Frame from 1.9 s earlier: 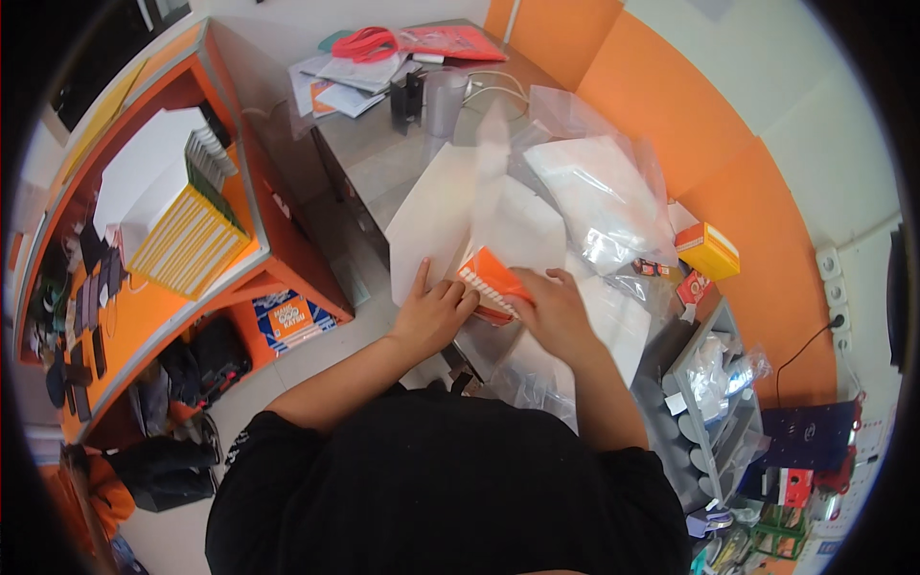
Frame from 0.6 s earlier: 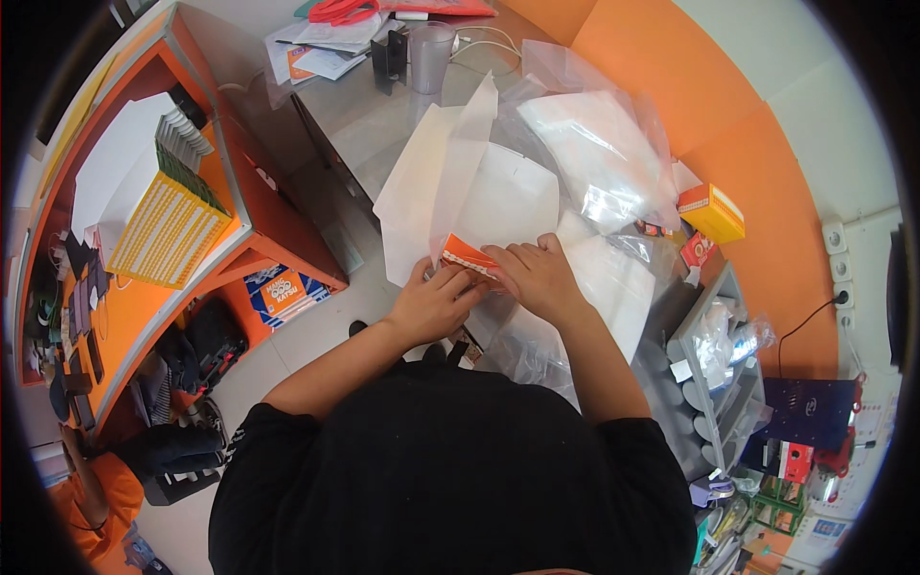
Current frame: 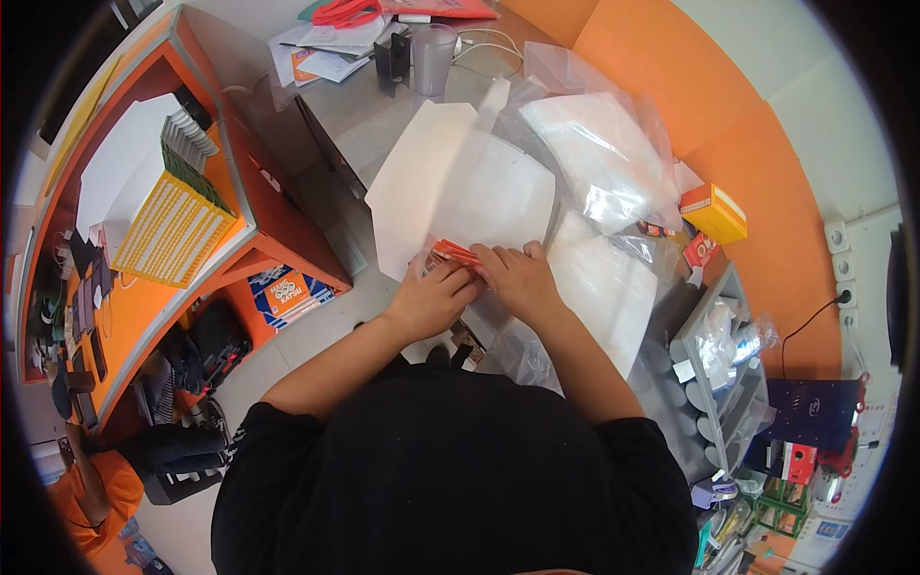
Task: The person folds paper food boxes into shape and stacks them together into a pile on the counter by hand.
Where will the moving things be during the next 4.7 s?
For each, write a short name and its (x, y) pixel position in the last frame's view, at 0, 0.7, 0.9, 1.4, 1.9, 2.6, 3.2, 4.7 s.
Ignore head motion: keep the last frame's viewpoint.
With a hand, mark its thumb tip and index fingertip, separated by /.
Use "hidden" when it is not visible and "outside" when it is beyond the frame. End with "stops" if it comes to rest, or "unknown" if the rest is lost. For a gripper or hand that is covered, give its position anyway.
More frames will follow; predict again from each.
orange and yellow paper food box: (486, 197) (469, 213) (467, 208) (452, 206) (456, 217) (453, 205) hidden hidden
orange and yellow paper food box: (712, 210) (712, 210) (712, 210) (712, 210) (712, 210) (738, 165) (490, 186) (485, 204)
left hand: (461, 298)/(479, 281) (422, 285)/(433, 261) (439, 260)/(437, 220) (434, 266)/(431, 214) (431, 299)/(436, 259) (431, 287)/(434, 261) (458, 276)/(469, 260) (425, 308)/(448, 295)
right hand: (484, 266)/(473, 242) (505, 201)/(508, 172) (524, 205)/(536, 184) (515, 186)/(506, 202) (661, 173)/(662, 168) (736, 203)/(738, 200) (505, 248)/(507, 227) (429, 259)/(428, 237)

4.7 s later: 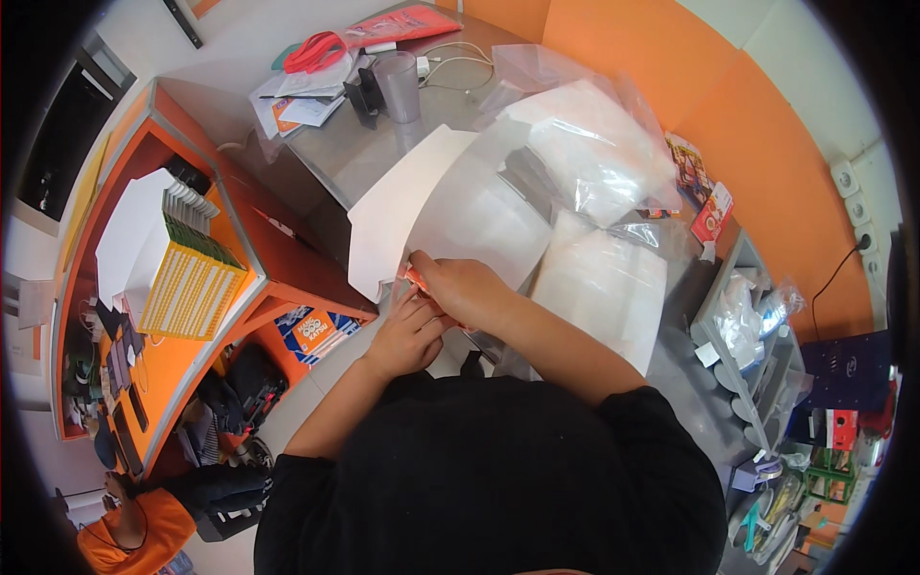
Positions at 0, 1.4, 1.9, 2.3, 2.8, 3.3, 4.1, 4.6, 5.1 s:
orange and yellow paper food box: (474, 223) (473, 238) (478, 247) (469, 231) (150, 176) (141, 242) hidden hidden hidden
short stack of nested paper food boxes: (448, 237) (464, 247) (472, 250) (463, 241) (143, 195) (140, 266) (115, 214) (134, 257) (141, 259)
tall stack of nested paper food boxes: (180, 273) (180, 273) (180, 273) (180, 273) (180, 273) (180, 273) (168, 272) (158, 292) (154, 300)
left hand: (433, 332)/(451, 317) (417, 237)/(410, 248) (401, 244)/(392, 252) (401, 231)/(420, 233) (79, 256)/(109, 226) (114, 299)/(126, 288) (207, 299)/(189, 291) (190, 305)/(175, 297) (184, 306)/(171, 298)
right hand: (426, 286)/(421, 265) (512, 198)/(517, 197) (518, 190)/(522, 203) (510, 194)/(497, 207) (150, 93)/(166, 100) (135, 174)/(161, 159) (107, 205)/(106, 171) (146, 257)/(129, 250) (160, 270)/(138, 255)

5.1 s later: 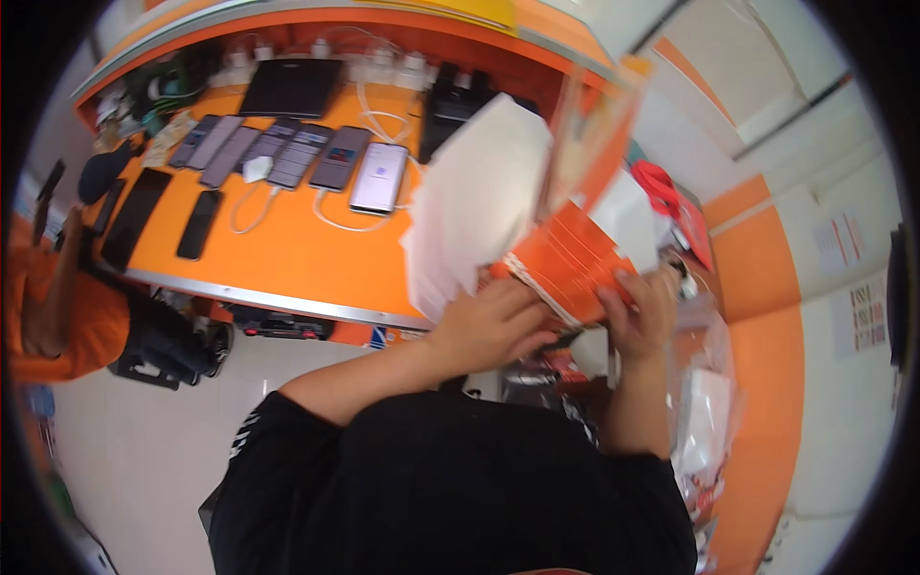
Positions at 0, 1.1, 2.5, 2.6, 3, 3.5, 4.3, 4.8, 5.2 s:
short stack of nested paper food boxes: (578, 244) (586, 233) (562, 230) (559, 227) (554, 220) (555, 229) stops
tall stack of nested paper food boxes: (482, 252) (502, 258) (470, 254) (466, 251) stops
left hand: (546, 335)/(543, 311) (540, 325)/(531, 312) (531, 323)/(540, 300) stops
right hand: (587, 292)/(613, 268) (576, 302)/(624, 248) (563, 296)/(592, 244) (557, 294)/(588, 240) (556, 289)/(581, 242) (555, 291)/(574, 253) (562, 295)/(581, 254) (564, 291)/(614, 255) (561, 291)/(609, 267)

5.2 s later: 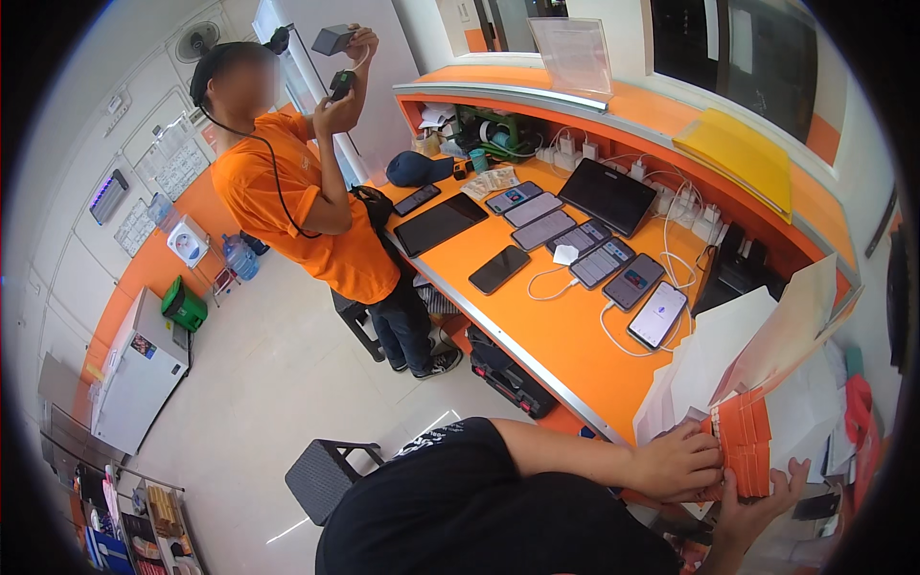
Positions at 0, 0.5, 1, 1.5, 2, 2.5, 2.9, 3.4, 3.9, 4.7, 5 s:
short stack of nested paper food boxes: (762, 414) (762, 412) (769, 408) (770, 409) (768, 412) (771, 414) (767, 413) (769, 406) (774, 395) (768, 415) (766, 408)
right hand: (739, 471)/(782, 463) (737, 466)/(778, 455) (737, 457)/(777, 450) (739, 460)/(778, 450) (736, 462)/(775, 452) (736, 462)/(775, 451) (735, 461)/(774, 446) (739, 466)/(780, 457) (735, 469)/(785, 466) (734, 462)/(783, 457) (727, 463)/(759, 468)

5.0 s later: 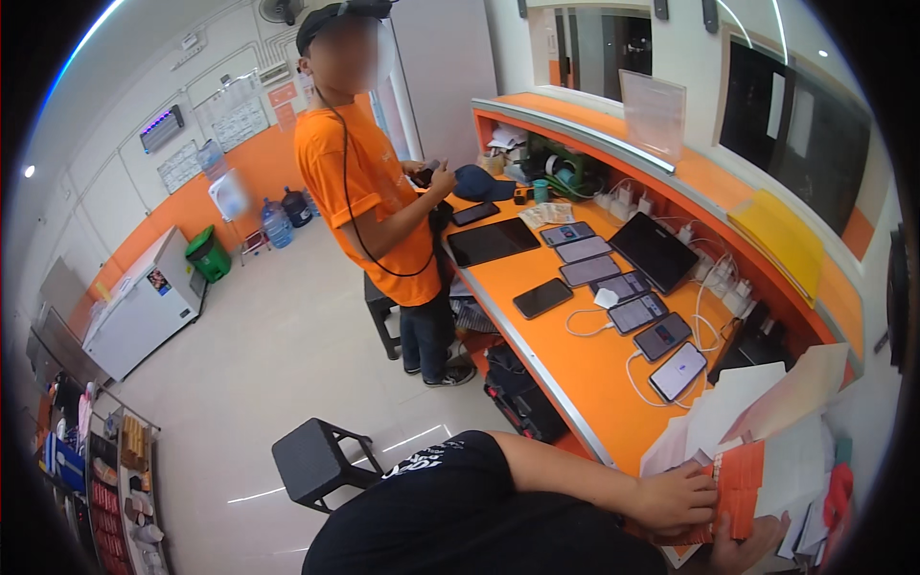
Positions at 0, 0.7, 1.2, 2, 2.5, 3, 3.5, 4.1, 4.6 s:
short stack of nested paper food boxes: (762, 469) (765, 474) (774, 477) (780, 487) (764, 460) (766, 472) (771, 456) (768, 468) (776, 445)
tall stack of nested paper food boxes: (694, 448) (699, 450) (701, 455) (708, 483) (694, 504) (695, 512) (704, 504) (705, 509) (691, 502)
left hand: (690, 529)/(705, 514) (694, 524)/(706, 508) (694, 520)/(711, 504) (695, 517)/(711, 501) (688, 511)/(706, 505) (684, 517)/(708, 514) (690, 509)/(716, 510) stops
right hand: (719, 513)/(746, 522) (720, 507)/(742, 528) (756, 518)/(770, 524) (785, 519)/(806, 512) (750, 489)/(781, 490) (745, 505)/(776, 510) (752, 485)/(783, 489) (737, 508)/(768, 511) (726, 481)/(736, 452)

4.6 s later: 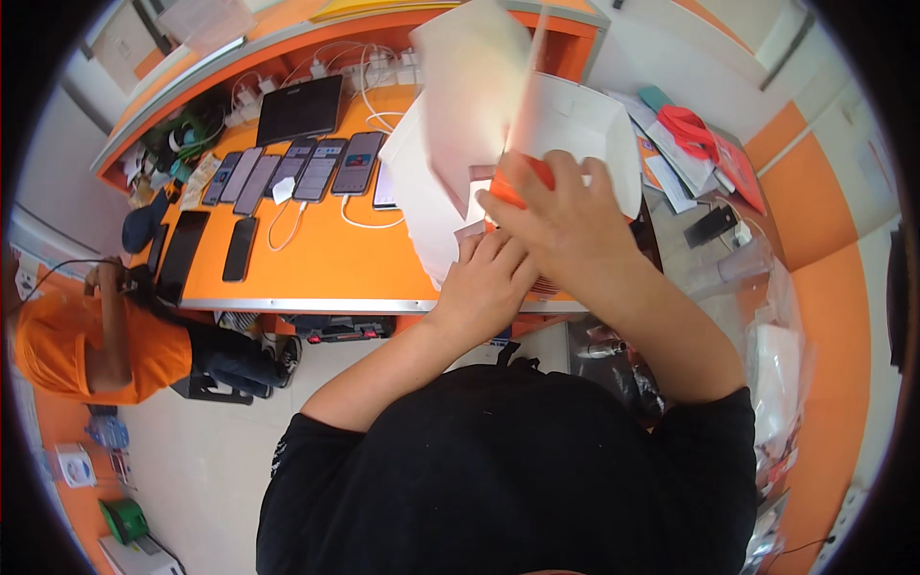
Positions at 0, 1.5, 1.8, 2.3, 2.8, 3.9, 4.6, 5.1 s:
short stack of nested paper food boxes: (539, 144) (522, 165) (541, 169) (550, 161) (528, 168) (526, 163) (518, 164) (515, 164)
tall stack of nested paper food boxes: (517, 266) (513, 251) (520, 252) (571, 251) (561, 236) (577, 230) (567, 226) (565, 224)
left hand: (520, 275)/(534, 250) (487, 275)/(499, 252) (479, 261)/(495, 238) (528, 180)/(533, 136) (494, 165)/(451, 137) (555, 213)/(521, 240) (515, 206)/(481, 215) (502, 203)/(478, 215)
right hand: (520, 224)/(494, 193) (550, 243)/(538, 218) (541, 231)/(547, 210) (589, 96)/(602, 101) (573, 118)/(561, 114) (568, 116)/(566, 115) (561, 112)/(564, 110) (557, 115)/(562, 113)

